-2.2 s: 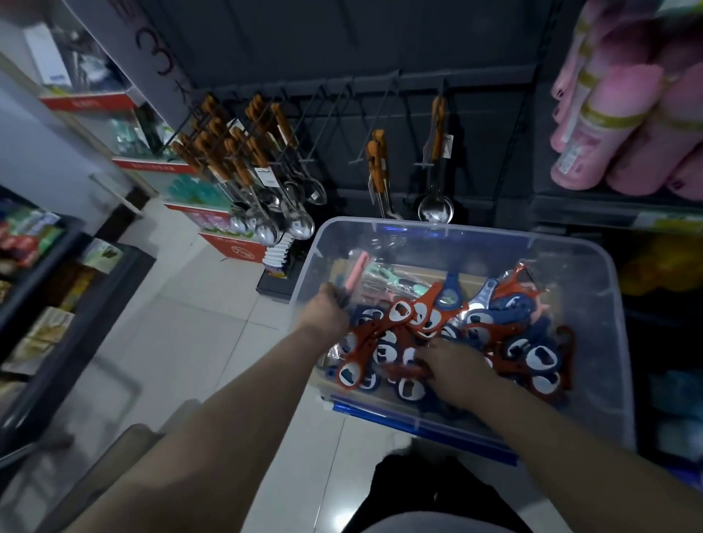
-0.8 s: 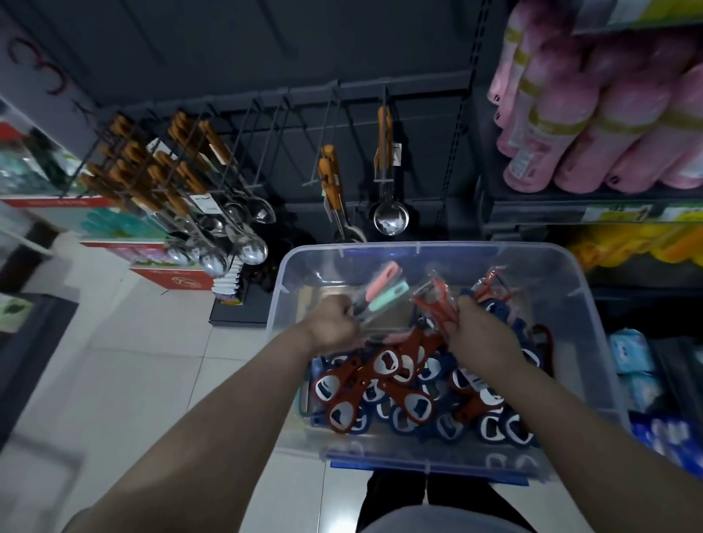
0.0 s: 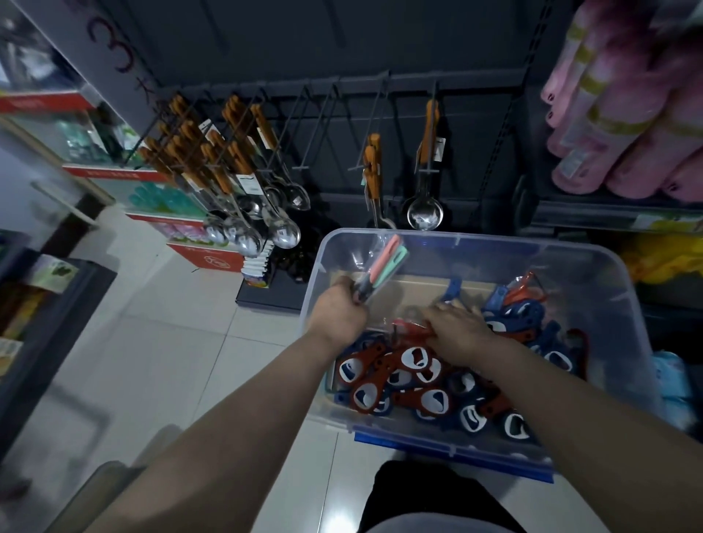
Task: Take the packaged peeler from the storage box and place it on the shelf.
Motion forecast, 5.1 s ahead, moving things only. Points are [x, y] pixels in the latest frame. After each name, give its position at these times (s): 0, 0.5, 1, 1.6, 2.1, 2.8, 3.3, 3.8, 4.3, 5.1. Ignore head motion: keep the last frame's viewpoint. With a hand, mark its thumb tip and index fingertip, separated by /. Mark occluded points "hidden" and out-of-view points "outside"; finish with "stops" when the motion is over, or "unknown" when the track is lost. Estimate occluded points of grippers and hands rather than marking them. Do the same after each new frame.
pink and green packaged peelers: [380, 267] [462, 248] outside hidden hidden hidden hidden hidden hidden hidden
red packaged peeler: [411, 329] [554, 303] hidden hidden hidden hidden hidden hidden hidden hidden
left hand: [358, 304]/[359, 289] [457, 279]/[456, 274] outside unknown
right hand: [427, 332]/[418, 312] [558, 309]/[570, 317] outside unknown

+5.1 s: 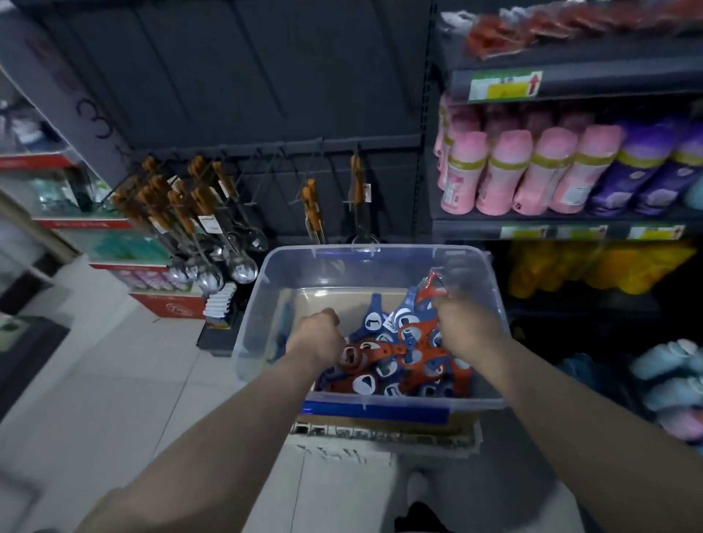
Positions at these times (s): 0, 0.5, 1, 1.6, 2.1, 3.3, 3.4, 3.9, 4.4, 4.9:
light blue packaged peeler: [282, 330] [282, 330] [282, 330] [326, 320] [390, 296] [343, 292] [350, 281] [462, 284] outside hidden
red packaged peeler with white label: [431, 288] [424, 284] [417, 280] [400, 323] [443, 305] [404, 310] [410, 287] [538, 315] hidden hidden
left hand: [332, 332]/[334, 320] [333, 345]/[337, 339] [369, 348]/[391, 320] [307, 340]/[302, 333] [380, 315]/[373, 310] [340, 306]/[338, 309] [348, 296]/[347, 298] [463, 295]/[462, 289] outside unknown
right hand: [449, 324]/[437, 305] [427, 293]/[422, 288] [421, 274]/[428, 275] [405, 322]/[415, 318] [438, 295]/[442, 314] [398, 305]/[403, 312] [401, 279]/[401, 284] [535, 300]/[525, 319] unknown

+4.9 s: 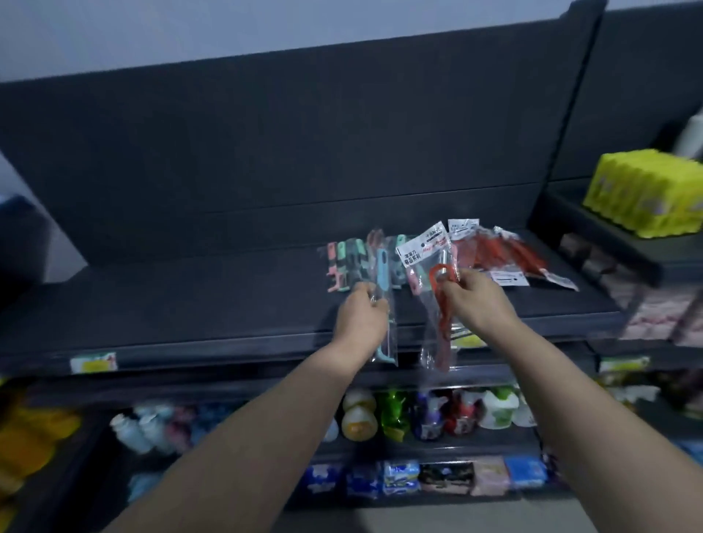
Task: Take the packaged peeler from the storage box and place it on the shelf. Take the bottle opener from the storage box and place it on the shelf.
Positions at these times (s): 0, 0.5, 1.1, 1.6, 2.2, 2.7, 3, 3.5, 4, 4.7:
light blue packaged peeler: [383, 290] [351, 234] hidden hidden hidden hidden hidden hidden hidden hidden
red packaged peeler with white label: [440, 288] [378, 223] [469, 232] [459, 251] hidden hidden hidden hidden hidden hidden
left hand: [381, 297]/[376, 287] [353, 241]/[353, 240] [402, 227]/[403, 216] [394, 238]/[392, 229] [206, 381]/[201, 370] outside unknown
right hand: [444, 277]/[446, 293] [379, 217]/[386, 230] [473, 215]/[484, 204] [462, 230]/[457, 218] [271, 320]/[264, 312] outside outside outside outside outside

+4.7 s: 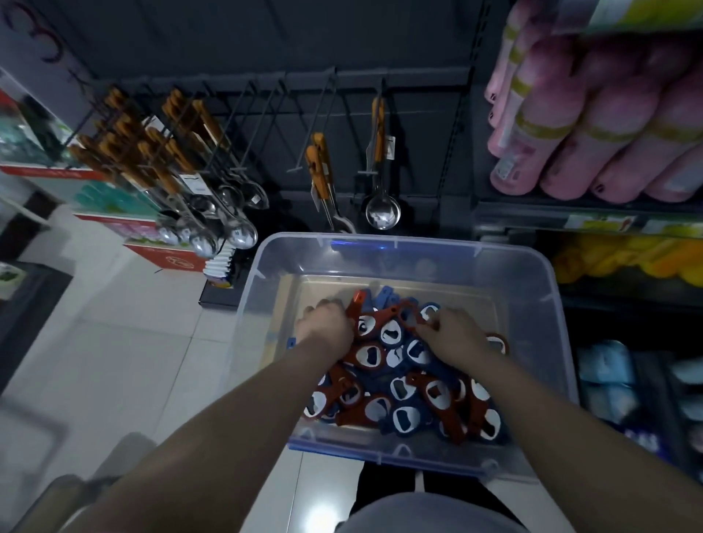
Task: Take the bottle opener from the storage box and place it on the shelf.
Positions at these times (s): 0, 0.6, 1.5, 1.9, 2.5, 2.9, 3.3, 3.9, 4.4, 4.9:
red bottle opener: [355, 307] [366, 298] outside outside outside stops
blue bottle opener: hidden hidden hidden hidden hidden hidden hidden hidden [414, 356] [454, 336]
left hand: [348, 316]/[336, 312] [360, 301]/[364, 298] outside outside outside outside [489, 346]/[492, 323] [363, 349]/[365, 330] [337, 343]/[342, 337] [398, 331]/[378, 304]
right hand: [418, 325]/[432, 343] [426, 326]/[430, 324] unknown

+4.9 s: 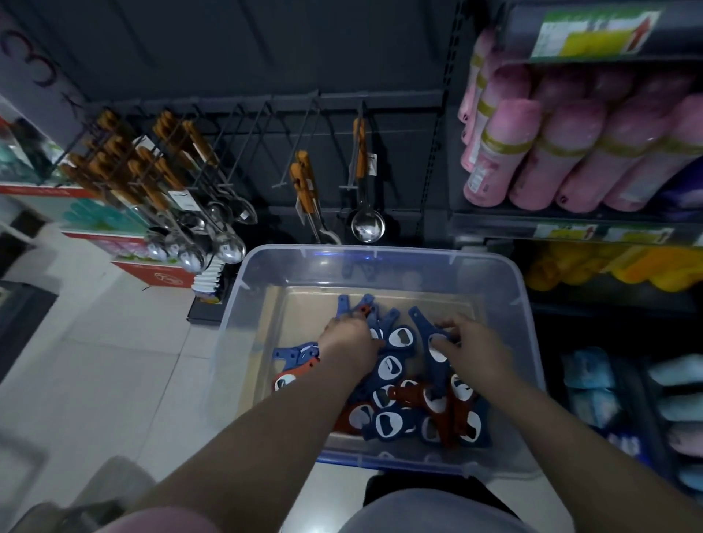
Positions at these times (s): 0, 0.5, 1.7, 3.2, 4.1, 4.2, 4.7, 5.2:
blue bottle opener: [388, 368] [385, 367] outside hidden hidden hidden hidden hidden
blue bottle opener: [432, 341] [432, 345] outside hidden hidden hidden hidden hidden
blue bottle opener: hidden hidden hidden hidden [371, 338] [371, 338] [385, 339] [382, 304]
red bottle opener: hidden hidden hidden hidden [412, 394] [416, 387] [447, 347] [451, 325]
left hand: [380, 339]/[361, 313] [388, 364]/[376, 355] outside [446, 333]/[449, 319] [338, 358]/[339, 340] [352, 347]/[360, 312] [381, 345]/[378, 327] [377, 319]/[372, 313]
right hand: [433, 334]/[433, 325] [439, 338]/[439, 338] outside [609, 363]/[584, 342] [424, 405]/[415, 376] [423, 401]/[422, 376] [442, 346]/[444, 337] [449, 317]/[444, 296]

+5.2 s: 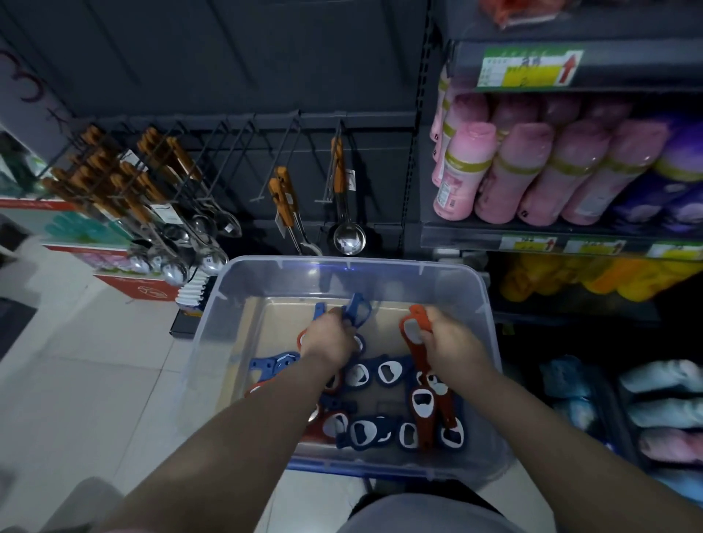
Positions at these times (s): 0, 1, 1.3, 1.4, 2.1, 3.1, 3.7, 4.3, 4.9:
blue bottle opener: [355, 313] outside outside outside outside stops
red bottle opener: [415, 332] hidden hidden outside outside stops
blue bottle opener: hidden hidden hidden hidden hidden [350, 349] [356, 344] [385, 314] outside
red bottle openers: hidden hidden hidden hidden hidden [441, 361] [421, 357] [447, 325] outside
left hand: [351, 328]/[347, 322] outside outside outside outside [326, 364]/[334, 337] [354, 370]/[357, 351] [377, 319]/[374, 316] outside
right hand: [417, 325]/[413, 305] outside outside outside outside [430, 387]/[432, 366] [426, 361]/[425, 352] [451, 326]/[451, 308] outside

